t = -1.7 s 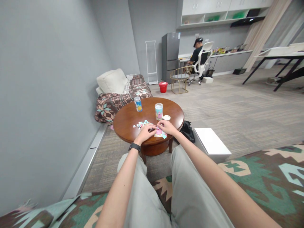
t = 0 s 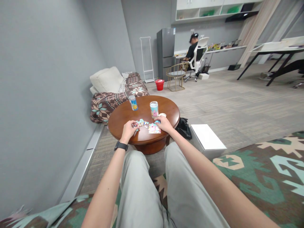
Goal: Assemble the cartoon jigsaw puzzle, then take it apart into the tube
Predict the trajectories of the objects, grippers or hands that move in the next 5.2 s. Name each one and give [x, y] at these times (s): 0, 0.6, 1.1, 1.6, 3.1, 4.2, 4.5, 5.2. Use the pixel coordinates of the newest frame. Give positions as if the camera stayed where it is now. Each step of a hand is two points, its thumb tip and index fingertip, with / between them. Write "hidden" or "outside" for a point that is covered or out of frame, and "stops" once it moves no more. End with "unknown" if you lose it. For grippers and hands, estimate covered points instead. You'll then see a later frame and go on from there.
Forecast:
left hand: [139, 127]/[138, 124] [155, 128]/[155, 127] [154, 128]/[154, 127] [152, 125]/[152, 125] [153, 125]/[154, 124] [154, 125]/[152, 127] [146, 123]/[146, 124] [144, 125]/[146, 124]

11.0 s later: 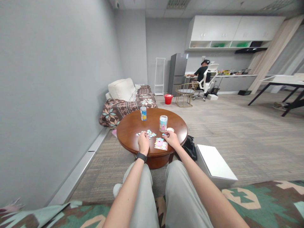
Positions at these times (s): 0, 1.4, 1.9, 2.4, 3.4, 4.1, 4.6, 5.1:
left hand: [147, 136]/[148, 134] [147, 136]/[148, 135] [161, 146]/[159, 140] [160, 143]/[158, 140] [150, 136]/[151, 136] [149, 140]/[151, 139] [150, 140]/[153, 139] [149, 142]/[148, 143]
right hand: [164, 137]/[163, 133] [170, 136]/[166, 134] [167, 138]/[167, 140] [162, 143]/[163, 140] [157, 140]/[155, 139] [158, 141]/[157, 139] [161, 137]/[158, 136] [162, 137]/[159, 137]

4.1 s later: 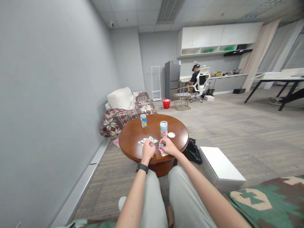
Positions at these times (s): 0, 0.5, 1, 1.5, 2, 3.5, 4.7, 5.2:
pink cartoon jigsaw puzzle: [163, 151] [163, 150] [163, 150] [158, 147] [158, 148] [167, 147] [162, 147] [162, 147]
left hand: [151, 147]/[154, 145] [153, 147]/[155, 146] [152, 149]/[151, 150] [154, 151]/[154, 151] [154, 150]/[154, 148] [164, 146]/[162, 147] [154, 143]/[156, 143] [157, 145]/[158, 144]
right hand: [160, 147]/[159, 145] [163, 143]/[160, 141] [164, 142]/[161, 143] [159, 148]/[157, 147] [159, 148]/[158, 147] [170, 141]/[167, 139] [162, 142]/[162, 143] [162, 142]/[162, 143]

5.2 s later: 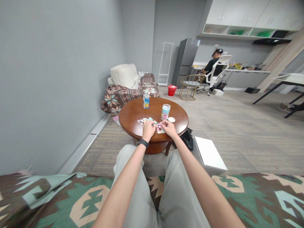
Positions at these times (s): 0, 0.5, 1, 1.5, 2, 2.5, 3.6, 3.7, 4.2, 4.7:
left hand: [155, 126]/[156, 125] [153, 123]/[154, 125] [158, 125]/[158, 127] [159, 125]/[160, 128] [155, 124]/[157, 125] [157, 125]/[158, 124] [158, 128]/[160, 128] [158, 128]/[160, 128] [158, 129]/[161, 129] [162, 131]/[162, 128]
right hand: [161, 125]/[161, 125] [161, 125]/[161, 125] [161, 124]/[161, 124] [161, 124]/[161, 125] [165, 121]/[167, 123] [160, 126]/[160, 125] [162, 128]/[161, 125] stops

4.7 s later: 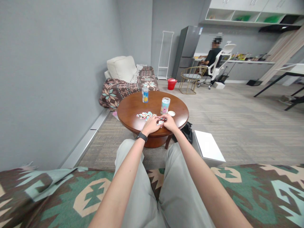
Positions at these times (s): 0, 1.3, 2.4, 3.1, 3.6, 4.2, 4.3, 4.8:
left hand: [161, 125]/[162, 122] [155, 118]/[156, 118] [156, 120]/[156, 121] [151, 119]/[153, 117] [152, 119]/[156, 120] [158, 123]/[160, 123] stops

